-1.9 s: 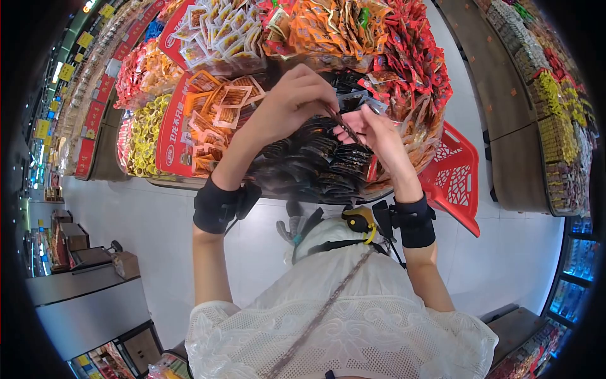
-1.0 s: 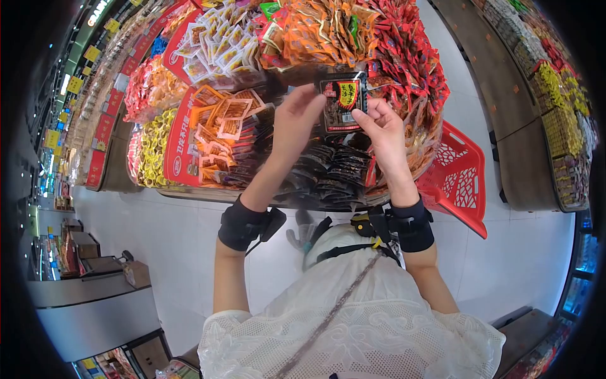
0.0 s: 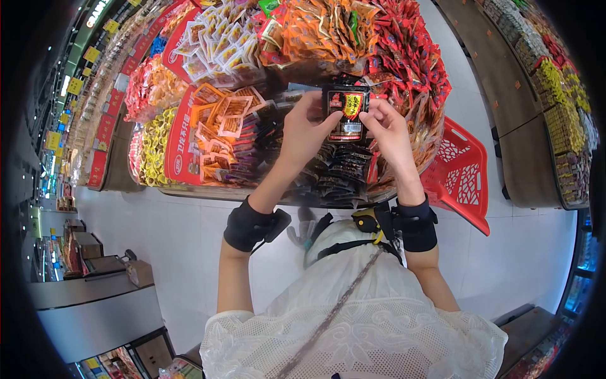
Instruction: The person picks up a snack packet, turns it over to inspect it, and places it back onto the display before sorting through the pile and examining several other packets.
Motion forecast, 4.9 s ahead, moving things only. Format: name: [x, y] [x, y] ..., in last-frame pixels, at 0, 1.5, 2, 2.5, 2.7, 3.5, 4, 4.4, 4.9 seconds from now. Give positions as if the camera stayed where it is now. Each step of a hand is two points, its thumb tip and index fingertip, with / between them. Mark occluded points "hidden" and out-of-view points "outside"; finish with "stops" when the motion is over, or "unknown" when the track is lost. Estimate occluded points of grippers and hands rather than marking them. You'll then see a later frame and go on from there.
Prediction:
left hand: [337, 113]/[331, 99] [328, 113]/[325, 106] [328, 113]/[325, 107] [325, 114]/[322, 107] [323, 113]/[323, 106] unknown
right hand: [360, 114]/[365, 109] [353, 117]/[360, 117] [352, 117]/[359, 119] [349, 119]/[356, 119] [350, 119]/[356, 119] [350, 121]/[356, 121] [351, 121]/[357, 119] [353, 118]/[359, 117] [350, 113]/[346, 109]

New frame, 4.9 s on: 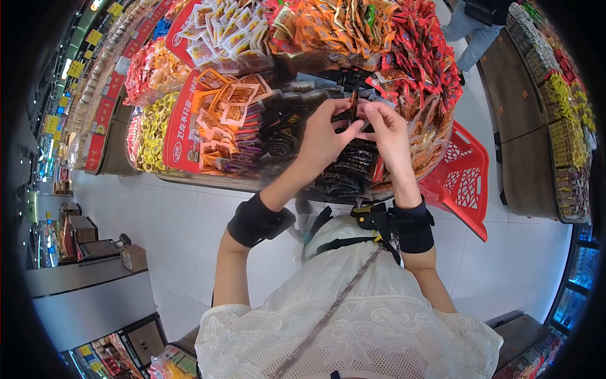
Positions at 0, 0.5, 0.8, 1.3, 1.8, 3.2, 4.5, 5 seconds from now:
black snack packet with clear back: [353, 108] [344, 106] [348, 114] [346, 118] [342, 122] [305, 117] [313, 78] [330, 112]
left hand: [359, 124]/[351, 106] [329, 112]/[331, 102] [331, 114]/[334, 106] [330, 117]/[334, 111] [324, 124]/[328, 113] [287, 120]/[294, 112] [313, 100]/[314, 83] [312, 110]/[311, 96]
right hand: [364, 111]/[360, 107] [368, 108]/[370, 99] [366, 110]/[365, 108] [365, 113]/[363, 114] [360, 119]/[360, 117] [327, 113]/[327, 110] [321, 87]/[324, 76] [343, 103]/[342, 93]

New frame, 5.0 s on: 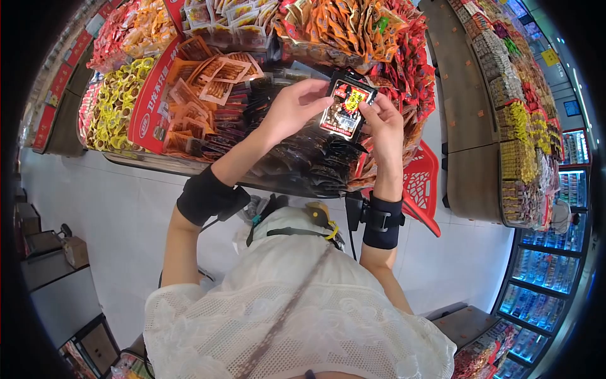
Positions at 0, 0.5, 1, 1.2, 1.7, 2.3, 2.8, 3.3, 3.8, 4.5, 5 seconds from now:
black snack packet with clear back: [347, 107] [332, 116] [331, 119] [334, 119] [334, 117] [334, 118] [333, 117] [333, 117] [333, 117] [332, 116] [337, 102]
left hand: [330, 101]/[328, 88] [325, 109]/[323, 103] [324, 109]/[321, 106] [322, 108]/[320, 105] [322, 105]/[322, 101] [321, 107]/[322, 103] [321, 105]/[321, 101] [321, 104]/[321, 100] [321, 105]/[322, 101] [321, 105]/[321, 100] [327, 94]/[328, 85]
right hand: [363, 102]/[362, 93] [350, 104]/[349, 104] [348, 107]/[352, 112] [351, 107]/[354, 111] [352, 107]/[354, 110] [352, 106]/[354, 110] [350, 106]/[354, 111] [350, 106]/[353, 110] [350, 106]/[354, 111] [350, 105]/[353, 110] [351, 100]/[353, 90]

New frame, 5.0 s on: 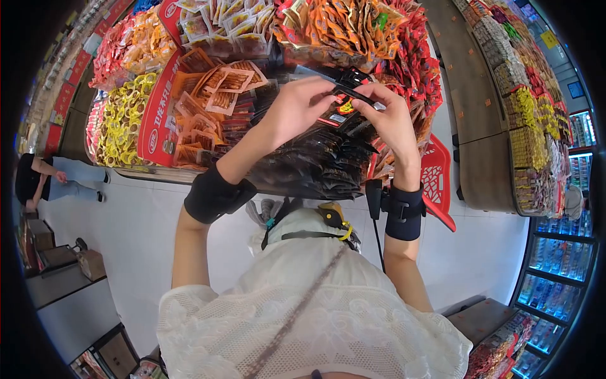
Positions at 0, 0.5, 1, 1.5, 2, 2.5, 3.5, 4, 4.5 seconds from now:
black snack packet with clear back: [343, 106] [367, 97] [364, 100] [338, 92] [309, 96] [302, 104] hidden hidden hidden
left hand: [332, 99]/[332, 90] [302, 99]/[304, 92] [307, 124]/[304, 107] [311, 139]/[309, 111] [302, 152]/[307, 116] [302, 153]/[307, 118] [307, 140]/[305, 118] [306, 139]/[304, 117] [303, 127]/[301, 115]
right hand: [357, 103]/[358, 92] [385, 101]/[388, 97] [380, 104]/[384, 99] [355, 93]/[357, 86] [321, 93]/[321, 85] [317, 105]/[315, 98] [314, 104]/[313, 101] [313, 106]/[313, 102] [325, 132]/[332, 124]

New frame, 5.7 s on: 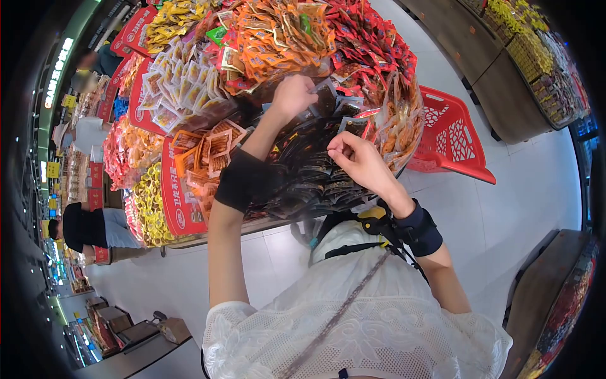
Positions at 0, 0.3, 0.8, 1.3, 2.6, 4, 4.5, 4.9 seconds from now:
black snack packet with clear back: [321, 98] [297, 93] [281, 129] [305, 123] [322, 103] [311, 89] [339, 77] [323, 96]
left hand: [314, 98]/[310, 91] [287, 99]/[279, 93] [274, 129]/[268, 118] [304, 114]/[299, 104] [311, 104]/[313, 98] [304, 89]/[301, 81] [295, 125]/[294, 120] [306, 137]/[305, 125]
right hand: [333, 153]/[335, 149] [329, 145]/[330, 143] [306, 147]/[305, 132] [314, 130]/[316, 122] [339, 99]/[337, 95] [323, 78]/[319, 69] [351, 68]/[353, 64] [336, 87]/[336, 84]

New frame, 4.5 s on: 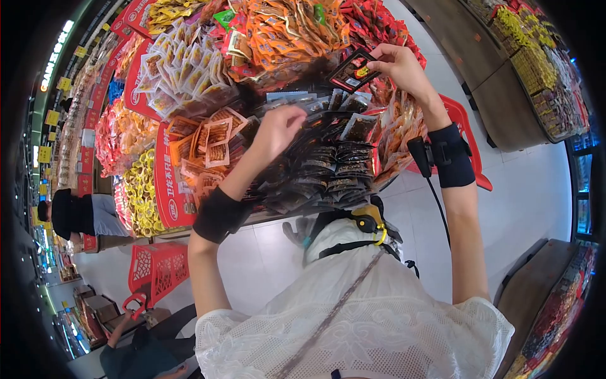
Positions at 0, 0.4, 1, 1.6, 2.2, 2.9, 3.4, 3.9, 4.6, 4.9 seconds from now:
black snack packet with clear back: [355, 72] [335, 90] [348, 92] [343, 114] [343, 115] hidden hidden hidden hidden hidden
black snack packet with clear back: [359, 127] [359, 127] [359, 127] [359, 127] [359, 127] [356, 131] [358, 125] [363, 111] [340, 131] [339, 124]
left hand: [302, 117]/[302, 113] [313, 131]/[312, 119] [338, 138]/[332, 117] [337, 148]/[334, 126] [312, 126]/[318, 116] [308, 131]/[306, 127] [304, 129]/[306, 123] [304, 127]/[308, 123] [304, 130]/[311, 123] [307, 114]/[315, 113]
right hand: [368, 65]/[369, 61] [348, 82]/[349, 80] [359, 84]/[362, 84] [350, 113]/[350, 107] [349, 104]/[350, 101] [370, 122]/[370, 119] [370, 111]/[370, 111] [381, 95]/[379, 93] [354, 103]/[352, 103] [355, 99]/[353, 99]

